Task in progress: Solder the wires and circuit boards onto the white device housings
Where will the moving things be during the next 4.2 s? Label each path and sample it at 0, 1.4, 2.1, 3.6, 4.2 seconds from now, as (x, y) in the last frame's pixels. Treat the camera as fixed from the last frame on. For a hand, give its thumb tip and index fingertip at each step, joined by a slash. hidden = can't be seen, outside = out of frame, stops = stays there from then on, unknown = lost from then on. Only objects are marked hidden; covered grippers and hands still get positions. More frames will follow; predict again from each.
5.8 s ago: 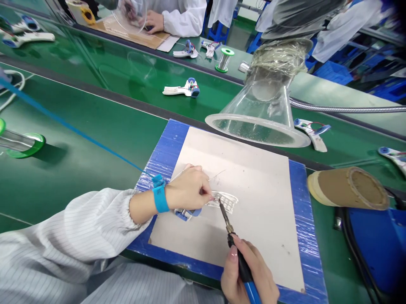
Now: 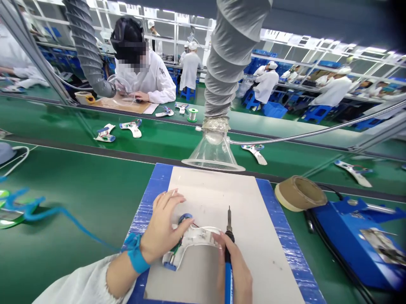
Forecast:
blue-handled soldering iron: hidden (256, 278) (260, 277) (275, 271) (291, 284)
thin solder wire piece: hidden hidden (217, 270) (223, 261) (230, 266)
left hand: (189, 218)/(187, 205) (216, 283)/(217, 282) (217, 303)/(218, 302) (218, 297)/(215, 291) (213, 290)/(213, 288)

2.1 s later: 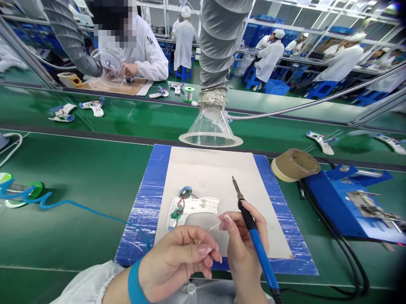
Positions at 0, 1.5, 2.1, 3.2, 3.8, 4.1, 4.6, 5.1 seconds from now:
blue-handled soldering iron: (252, 230) (266, 225) (279, 232) (284, 242) (261, 243) (230, 243) stops
thin solder wire piece: (214, 226) (220, 220) (226, 223) (225, 225) (184, 191) (179, 193) stops
left hand: (214, 248)/(215, 248) (214, 244)/(212, 241) (211, 239)/(210, 239) (207, 227)/(212, 225) (180, 188)/(174, 189) (175, 189)/(166, 191) stops
right hand: (229, 217)/(243, 205) (238, 212)/(259, 200) (246, 216)/(271, 207) (249, 222)/(276, 213) (240, 228)/(251, 218) (224, 240)/(223, 227) (224, 241)/(221, 236) (222, 239)/(222, 234)

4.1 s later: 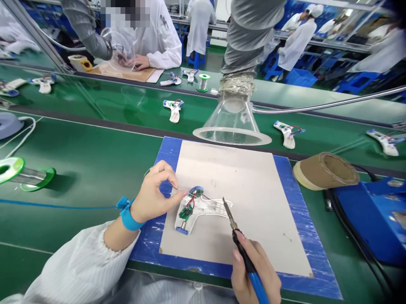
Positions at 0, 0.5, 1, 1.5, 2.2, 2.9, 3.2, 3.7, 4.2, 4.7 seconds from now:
blue-handled soldering iron: (245, 256) (241, 258) (241, 256) (241, 255) (239, 251) (243, 252) (234, 246) (224, 245) (243, 259) (248, 260)
thin solder wire piece: (189, 193) (192, 195) (192, 196) (192, 195) (194, 194) (184, 160) (206, 165) (195, 164) (202, 173) (199, 174)
left hand: (185, 188)/(175, 190) (186, 189)/(177, 190) (185, 190)/(177, 191) (186, 189)/(178, 191) (187, 188)/(177, 190) (178, 173)/(176, 169) (208, 192)/(215, 188) (193, 202)/(189, 205) (208, 206)/(206, 207) (206, 204)/(206, 208)
right hand: (236, 250)/(237, 237) (236, 251)/(233, 244) (235, 249)/(234, 242) (235, 248)/(235, 242) (232, 243)/(232, 237) (233, 243)/(235, 233) (225, 231)/(225, 214) (223, 233)/(223, 213) (231, 237)/(230, 225) (237, 254)/(238, 243)

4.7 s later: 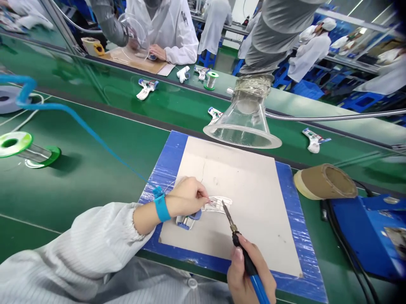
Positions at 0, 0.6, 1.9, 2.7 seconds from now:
right hand: (234, 251)/(237, 240) (231, 249)/(232, 239) (238, 247)/(237, 239) (230, 242)/(231, 233)

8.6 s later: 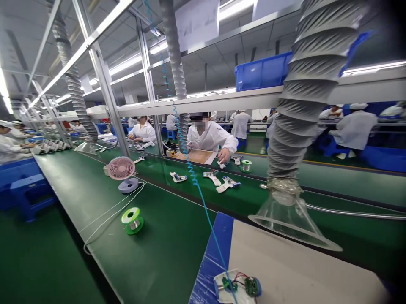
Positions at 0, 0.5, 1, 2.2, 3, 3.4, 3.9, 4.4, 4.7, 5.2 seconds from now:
white housing with circuit boards: (236, 289) (236, 289) outside (267, 295) stops
thin solder wire piece: hidden hidden (218, 209) hidden (260, 275) stops

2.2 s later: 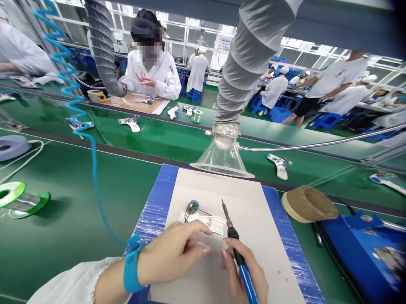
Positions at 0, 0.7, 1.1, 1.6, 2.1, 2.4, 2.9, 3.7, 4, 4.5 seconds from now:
blue-handled soldering iron: (239, 255) hidden hidden (230, 267) (235, 267) (234, 264) (232, 262) (238, 262) (225, 268) (219, 269)
left hand: (208, 252)/(210, 246) (182, 208)/(180, 213) (183, 207)/(180, 213) (182, 207)/(180, 214) (184, 206)/(180, 213) (185, 206)/(183, 213) (185, 208)/(183, 212) (181, 199)/(189, 194) (204, 210)/(204, 213) (192, 218)/(190, 222)

